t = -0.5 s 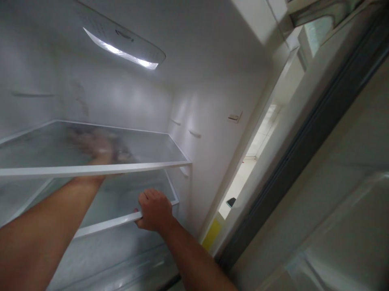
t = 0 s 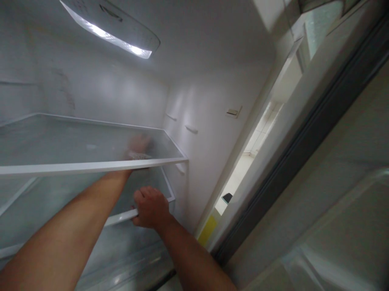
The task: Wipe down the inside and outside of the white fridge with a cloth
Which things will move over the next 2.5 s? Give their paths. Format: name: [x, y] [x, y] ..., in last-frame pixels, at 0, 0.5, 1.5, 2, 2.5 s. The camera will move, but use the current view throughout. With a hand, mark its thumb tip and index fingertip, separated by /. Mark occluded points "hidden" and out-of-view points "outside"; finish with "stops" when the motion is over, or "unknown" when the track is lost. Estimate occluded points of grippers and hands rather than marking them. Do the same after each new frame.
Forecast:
grey-brown patterned cloth: [140, 149] [107, 159] hidden hidden hidden
left hand: [154, 149]/[152, 142] [111, 151]/[104, 149] unknown
right hand: [132, 212]/[137, 201] [132, 210]/[137, 201] outside unknown

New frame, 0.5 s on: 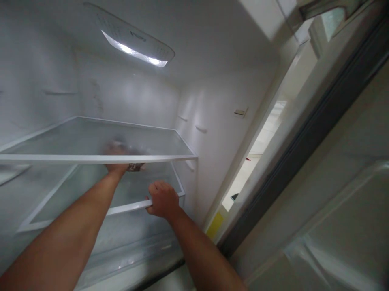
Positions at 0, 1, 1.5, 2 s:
grey-brown patterned cloth: [126, 155] outside hidden hidden
clear plastic fridge drawer: [122, 247] outside hidden hidden
left hand: [130, 148]/[124, 147] outside unknown
right hand: [147, 200]/[151, 193] outside/[131, 279] unknown

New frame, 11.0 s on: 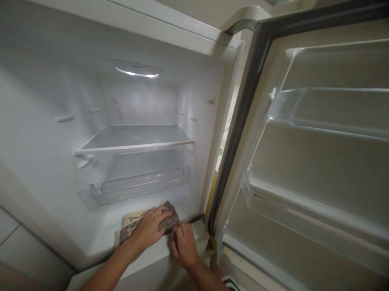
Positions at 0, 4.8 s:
grey-brown patterned cloth: [148, 223] outside
white upper fridge door: [313, 158] [122, 158]
left hand: [159, 229]/[172, 216] outside
right hand: [176, 243]/[172, 236] [97, 265]/[91, 240]

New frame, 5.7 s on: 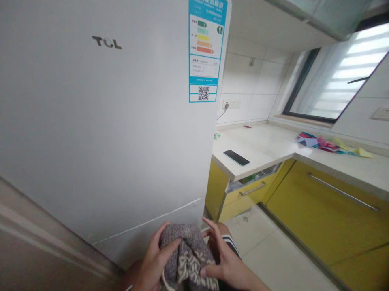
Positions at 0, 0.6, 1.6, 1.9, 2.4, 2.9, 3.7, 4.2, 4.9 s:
grey-brown patterned cloth: [187, 259] [161, 244] [146, 247] [149, 247] [175, 223] [178, 225] [178, 252] [169, 247] [139, 260]
left hand: [178, 234]/[169, 223] [169, 239]/[163, 215] [89, 242]/[84, 238] [85, 256]/[86, 269] [123, 265]/[128, 227] [126, 239]/[127, 233] [123, 260]/[122, 265] [115, 241]/[116, 235] [109, 222]/[109, 218]
right hand: [201, 271]/[203, 221] [160, 230]/[151, 225] [185, 217]/[181, 205] [197, 201]/[201, 197] [213, 171]/[218, 171] [227, 165]/[230, 169] [225, 190]/[236, 191] [220, 199]/[226, 199] [177, 231]/[171, 228]

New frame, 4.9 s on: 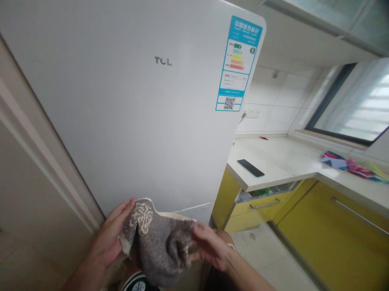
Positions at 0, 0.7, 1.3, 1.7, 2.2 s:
grey-brown patterned cloth: [160, 242] [178, 250] [180, 225] [180, 213] [192, 214]
left hand: [139, 205]/[138, 201] [136, 232]/[147, 229] [144, 213]/[126, 198] [138, 213]/[139, 199] [178, 198]/[171, 203]
right hand: [195, 225]/[187, 222] [211, 213]/[211, 195] [233, 192]/[230, 180] [224, 202]/[223, 197] [212, 193]/[214, 196]

